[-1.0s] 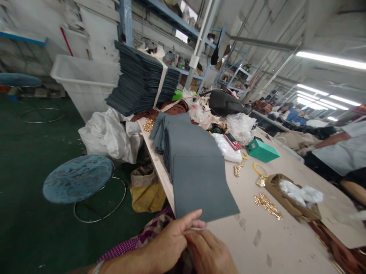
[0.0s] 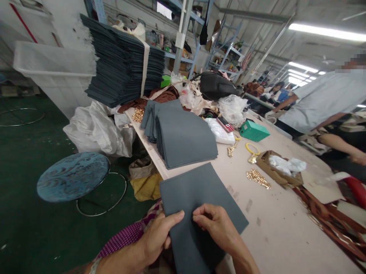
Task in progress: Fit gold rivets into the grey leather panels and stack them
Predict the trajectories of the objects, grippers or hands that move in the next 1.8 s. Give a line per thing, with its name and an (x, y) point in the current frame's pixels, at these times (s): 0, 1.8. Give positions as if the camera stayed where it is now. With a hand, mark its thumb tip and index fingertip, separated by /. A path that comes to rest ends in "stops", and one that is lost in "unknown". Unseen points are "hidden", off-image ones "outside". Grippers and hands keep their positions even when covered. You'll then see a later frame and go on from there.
grey leather panel: (200, 213) (232, 211)
left hand: (184, 213)/(184, 219) (199, 225)/(215, 212)
right hand: (196, 217)/(194, 221) (274, 181)/(270, 183)

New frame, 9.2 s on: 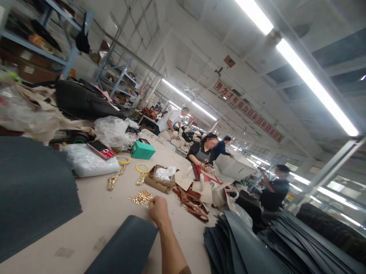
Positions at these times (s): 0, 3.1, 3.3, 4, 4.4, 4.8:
right hand: (146, 198)/(148, 198) (286, 243)/(282, 244) unknown

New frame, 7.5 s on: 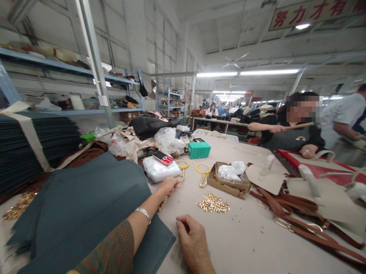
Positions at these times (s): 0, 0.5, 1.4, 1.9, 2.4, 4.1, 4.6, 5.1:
grey leather panel: (100, 221) (100, 221) (100, 221) (100, 221) outside outside stops
strip of gold rivets: (163, 202) (164, 201) (167, 185) (125, 228) outside hidden hidden outside
left hand: (180, 180)/(179, 182) (180, 181)/(179, 182) (169, 165)/(171, 167) unknown
right hand: (179, 222)/(175, 225) (179, 221)/(174, 225) (178, 222)/(173, 226) (174, 236)/(169, 225) outside unknown

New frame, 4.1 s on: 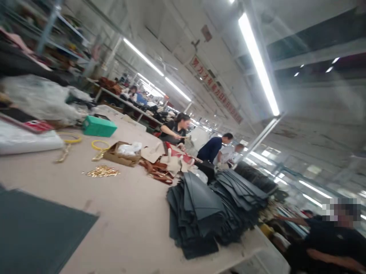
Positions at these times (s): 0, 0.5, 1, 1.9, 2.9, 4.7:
grey leather panel: (40, 234) (40, 234) (40, 234) outside outside (34, 265)

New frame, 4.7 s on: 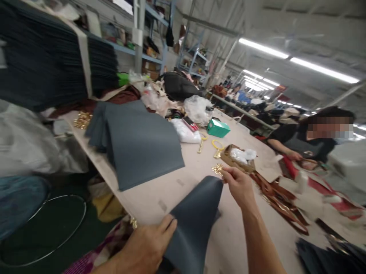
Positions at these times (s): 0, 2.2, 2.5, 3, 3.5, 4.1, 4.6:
grey leather panel: (194, 225) hidden (249, 209) hidden outside hidden hidden
grey leather panel: (145, 148) (145, 148) (148, 160) (152, 180) (152, 180) (152, 180) (153, 216)
strip of gold rivets: (133, 223) hidden hidden hidden (174, 262) (122, 246) (93, 253)

